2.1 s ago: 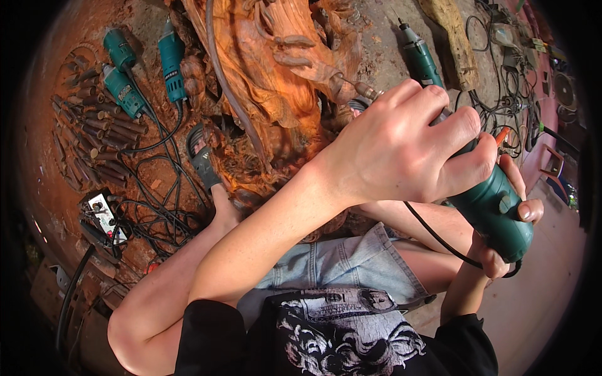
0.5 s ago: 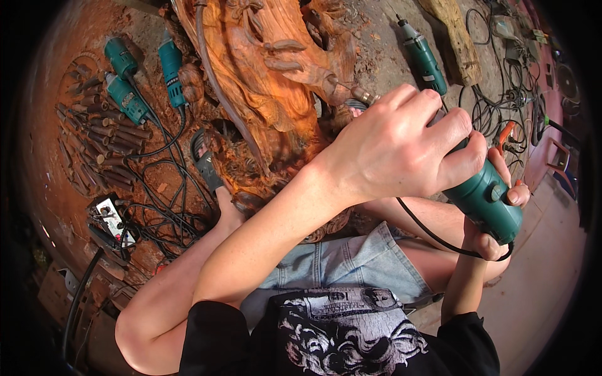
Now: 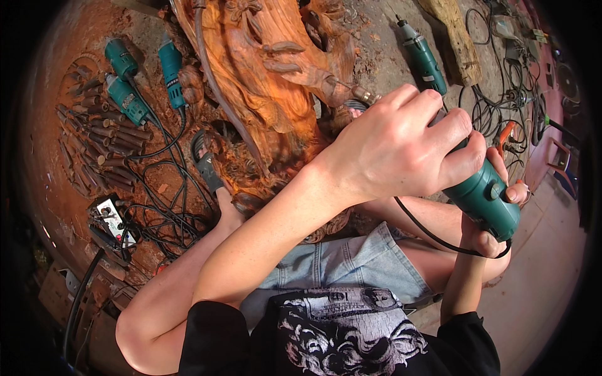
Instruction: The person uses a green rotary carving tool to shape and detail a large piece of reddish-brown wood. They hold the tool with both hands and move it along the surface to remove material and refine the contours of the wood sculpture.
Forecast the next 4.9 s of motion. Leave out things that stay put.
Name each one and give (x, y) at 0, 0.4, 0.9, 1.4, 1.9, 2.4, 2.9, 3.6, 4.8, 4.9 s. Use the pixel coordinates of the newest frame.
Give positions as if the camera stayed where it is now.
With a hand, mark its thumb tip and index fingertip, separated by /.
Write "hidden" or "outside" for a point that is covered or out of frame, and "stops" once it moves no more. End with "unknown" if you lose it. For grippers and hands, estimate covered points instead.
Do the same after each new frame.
green rotary carving tool: (454, 175) (453, 176) (426, 200) (426, 192) (426, 190) (426, 189) (420, 187) (422, 185) (431, 193) (431, 193)
left hand: (452, 153)/(460, 141) (447, 154)/(454, 143) (427, 180)/(441, 170) (428, 170)/(437, 160) (428, 168)/(436, 159) (427, 166)/(437, 159) (417, 167)/(428, 158) (418, 165)/(433, 157) (422, 172)/(437, 161) (425, 171)/(438, 160)
right hand: (471, 252)/(508, 192) (471, 256)/(506, 191) (440, 278)/(489, 191) (438, 270)/(492, 199) (429, 263)/(478, 198) (435, 259)/(478, 202) (426, 256)/(471, 198) (435, 260)/(473, 197) (449, 257)/(478, 194) (449, 257)/(479, 194)

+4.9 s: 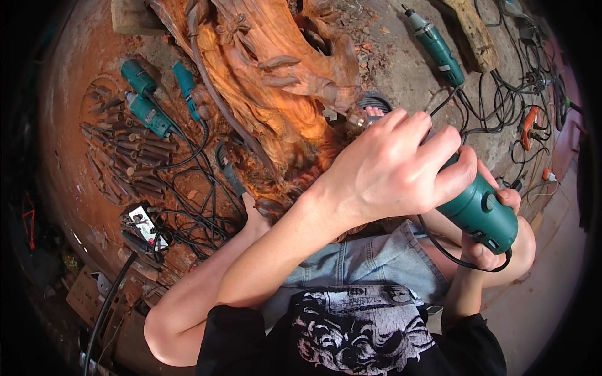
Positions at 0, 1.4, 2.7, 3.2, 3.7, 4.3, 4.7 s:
green rotary carving tool: (448, 189) (471, 145) (464, 139) (416, 206) (409, 192) (410, 186) (408, 206)
left hand: (440, 167)/(451, 155) (455, 131)/(468, 110) (451, 129)/(459, 111) (415, 187)/(427, 186) (415, 179)/(413, 174) (414, 173)/(412, 167) (416, 194)/(414, 185)
right hand: (467, 257)/(499, 189) (539, 202)/(526, 127) (526, 200)/(515, 128) (471, 234)/(450, 194) (411, 250)/(437, 186) (417, 243)/(440, 175) (411, 260)/(436, 197)

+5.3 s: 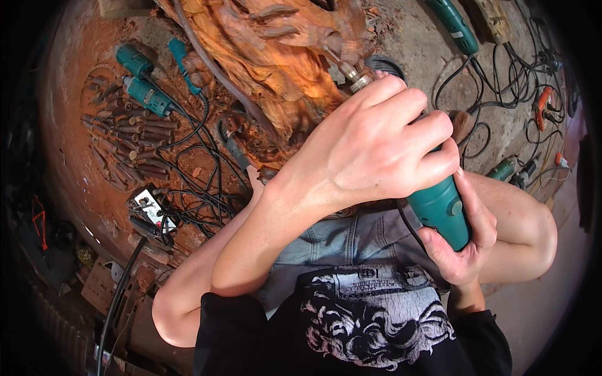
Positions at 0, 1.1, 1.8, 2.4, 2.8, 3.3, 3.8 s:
green rotary carving tool: (420, 171) (420, 167) (418, 172) (421, 176) (426, 174) (433, 176) (440, 167)
left hand: (427, 156)/(424, 149) (417, 148)/(422, 142) (407, 155)/(431, 142) (408, 154)/(432, 143) (415, 154)/(439, 142) (421, 158)/(445, 147) (426, 148)/(448, 141)
right hand: (418, 234)/(447, 167) (421, 230)/(446, 155) (418, 230)/(445, 160) unknown

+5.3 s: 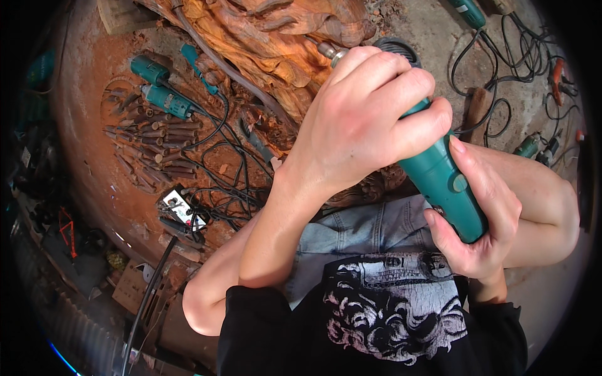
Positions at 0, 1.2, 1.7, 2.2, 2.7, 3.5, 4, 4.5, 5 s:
green rotary carving tool: (417, 149) (422, 151) (418, 151) (418, 151) (418, 161) (410, 152) (406, 152) (420, 172) (412, 162)
left hand: (418, 133)/(432, 110) (426, 132)/(432, 122) (424, 129)/(431, 120) (424, 131)/(429, 120) (418, 140)/(423, 133) (414, 135)/(418, 126) (409, 138)/(421, 119) (415, 153)/(430, 140) (418, 146)/(433, 127)
right hand: (432, 216)/(449, 142) (432, 218)/(454, 147) (429, 215)/(450, 145) (429, 213)/(448, 144) (424, 224)/(447, 158) (414, 220)/(444, 145) (412, 212)/(436, 149) (426, 224)/(448, 164) (422, 217)/(443, 160)

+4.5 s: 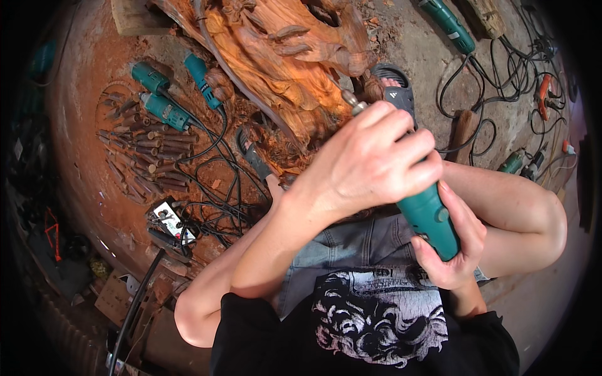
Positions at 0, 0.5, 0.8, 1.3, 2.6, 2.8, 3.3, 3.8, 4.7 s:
green rotary carving tool: (410, 188) (404, 179) (403, 177) (403, 178) (404, 183) (402, 185) (397, 183) (398, 176) (420, 213)
left hand: (405, 171)/(420, 159) (409, 165)/(423, 147) (406, 164)/(422, 146) (406, 164)/(422, 148) (407, 170)/(424, 154) (404, 173)/(423, 157) (399, 174)/(414, 153) (401, 168)/(414, 147) (415, 197)/(436, 181)
right hand: (415, 236)/(436, 180) (412, 229)/(432, 176) (409, 229)/(430, 175) (408, 231)/(428, 176) (410, 232)/(430, 178) (405, 236)/(429, 182) (399, 234)/(424, 179) (403, 229)/(425, 171) (435, 291)/(448, 230)

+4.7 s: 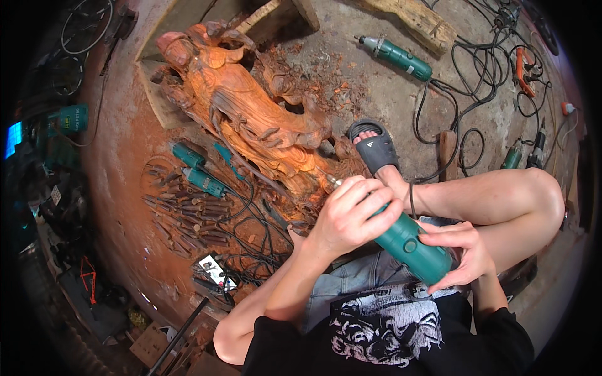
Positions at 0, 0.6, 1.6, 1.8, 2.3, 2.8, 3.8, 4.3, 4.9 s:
green rotary carving tool: (390, 230) (424, 216) hidden (556, 109) hidden (419, 217) (385, 174) stops
reddish-brown wood sculpture: (260, 135) (260, 135) (292, 125) (290, 117) (280, 128) stops
left hand: (386, 219)/(395, 203) (419, 207)/(440, 190) (400, 179)/(401, 175) (406, 169)/(402, 167) (429, 171)/(445, 160) (413, 204)/(423, 191) (379, 165)/(390, 150) stops
right hand: (427, 295)/(417, 238) (425, 249)/(426, 197) unknown

